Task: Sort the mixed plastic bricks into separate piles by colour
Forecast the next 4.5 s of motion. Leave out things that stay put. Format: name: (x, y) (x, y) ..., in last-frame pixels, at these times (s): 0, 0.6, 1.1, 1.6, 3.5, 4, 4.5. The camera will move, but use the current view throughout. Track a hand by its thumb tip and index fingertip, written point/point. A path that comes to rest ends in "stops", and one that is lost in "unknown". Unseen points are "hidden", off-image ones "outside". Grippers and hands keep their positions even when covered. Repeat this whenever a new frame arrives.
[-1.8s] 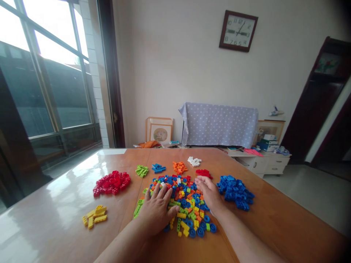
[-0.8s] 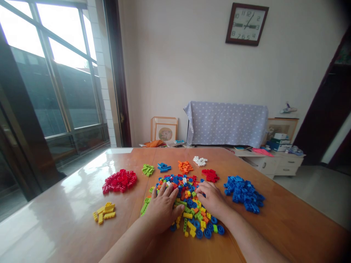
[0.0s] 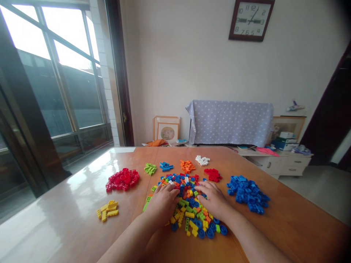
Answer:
left hand: (178, 198)/(183, 193) (179, 197)/(183, 191) (188, 194)/(185, 194) (163, 177)/(159, 179) unknown
right hand: (200, 196)/(195, 189) (201, 191)/(198, 188) (187, 197)/(183, 196) (202, 189)/(199, 191) stops

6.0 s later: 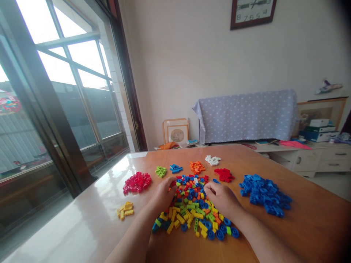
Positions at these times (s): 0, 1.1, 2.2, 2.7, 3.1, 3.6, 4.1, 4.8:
left hand: (176, 187)/(178, 182) (178, 182)/(177, 179) (137, 184)/(137, 181) (134, 185)/(133, 180) (150, 182)/(152, 180) (166, 205)/(175, 199) (177, 195)/(177, 198) (176, 204)/(178, 200)
right hand: (207, 188)/(207, 195) (205, 190)/(205, 197) (205, 192)/(206, 198) (205, 191)/(206, 197) (206, 191)/(203, 193) (200, 206)/(195, 198) (201, 202)/(197, 197) (202, 202)/(197, 197)

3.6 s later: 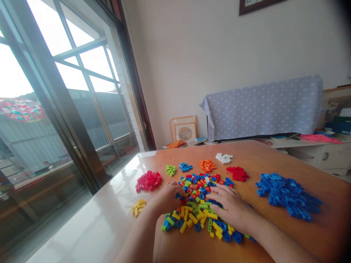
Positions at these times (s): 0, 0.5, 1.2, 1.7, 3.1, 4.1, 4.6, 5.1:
left hand: (178, 204)/(186, 198) (189, 194)/(188, 197) (188, 203)/(190, 199) (203, 187)/(197, 190) (196, 180)/(193, 185) (198, 188)/(196, 192) (198, 192)/(197, 195) (195, 194)/(196, 196)
right hand: (213, 206)/(207, 198) (214, 202)/(209, 196) (215, 202)/(210, 197) (211, 198)/(205, 187) (244, 181)/(240, 178) (215, 189)/(212, 181) (221, 181)/(215, 178) (222, 188)/(215, 184)

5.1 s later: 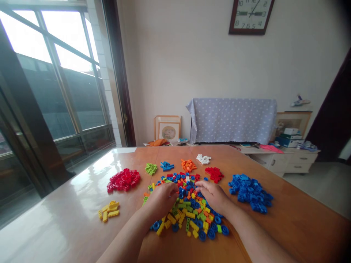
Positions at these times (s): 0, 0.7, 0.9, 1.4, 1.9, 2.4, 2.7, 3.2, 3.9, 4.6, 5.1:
small blue piece: hidden hidden hidden hidden hidden hidden hidden (190, 190) (228, 197) hidden hidden
left hand: (176, 194)/(177, 196) (178, 195)/(182, 193) (179, 198)/(180, 198) (175, 199)/(178, 195) (178, 197)/(185, 186) (177, 199)/(180, 196) (177, 195)/(183, 188) (188, 196)/(191, 184) (187, 191)/(189, 187) (183, 189)/(185, 186) (177, 189)/(181, 188)
right hand: (202, 188)/(196, 184) (203, 187)/(198, 185) (203, 187)/(197, 185) (201, 187)/(197, 186) (201, 188)/(196, 186) (201, 187)/(196, 187) (199, 187)/(195, 184) (191, 196)/(188, 189) (228, 191)/(227, 188) (228, 186)/(227, 189) (220, 187)/(217, 185)

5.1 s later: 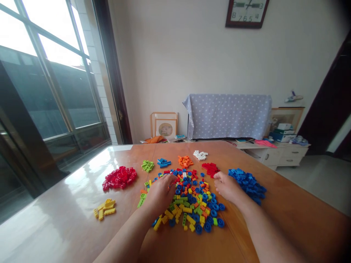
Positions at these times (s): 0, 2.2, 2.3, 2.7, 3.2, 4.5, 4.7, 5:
left hand: (174, 185)/(177, 184) (192, 196)/(189, 193) (193, 196)/(189, 193) (191, 197)/(189, 192) (185, 191)/(186, 182) (191, 184)/(186, 185) unknown

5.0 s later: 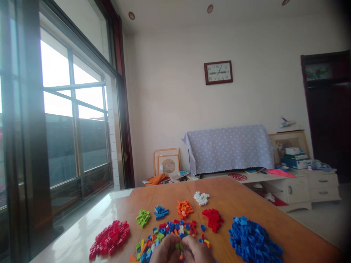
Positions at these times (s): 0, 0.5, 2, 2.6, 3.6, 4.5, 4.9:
thin lime green brick: (181, 242) (181, 245) hidden (139, 212) (147, 214) hidden hidden

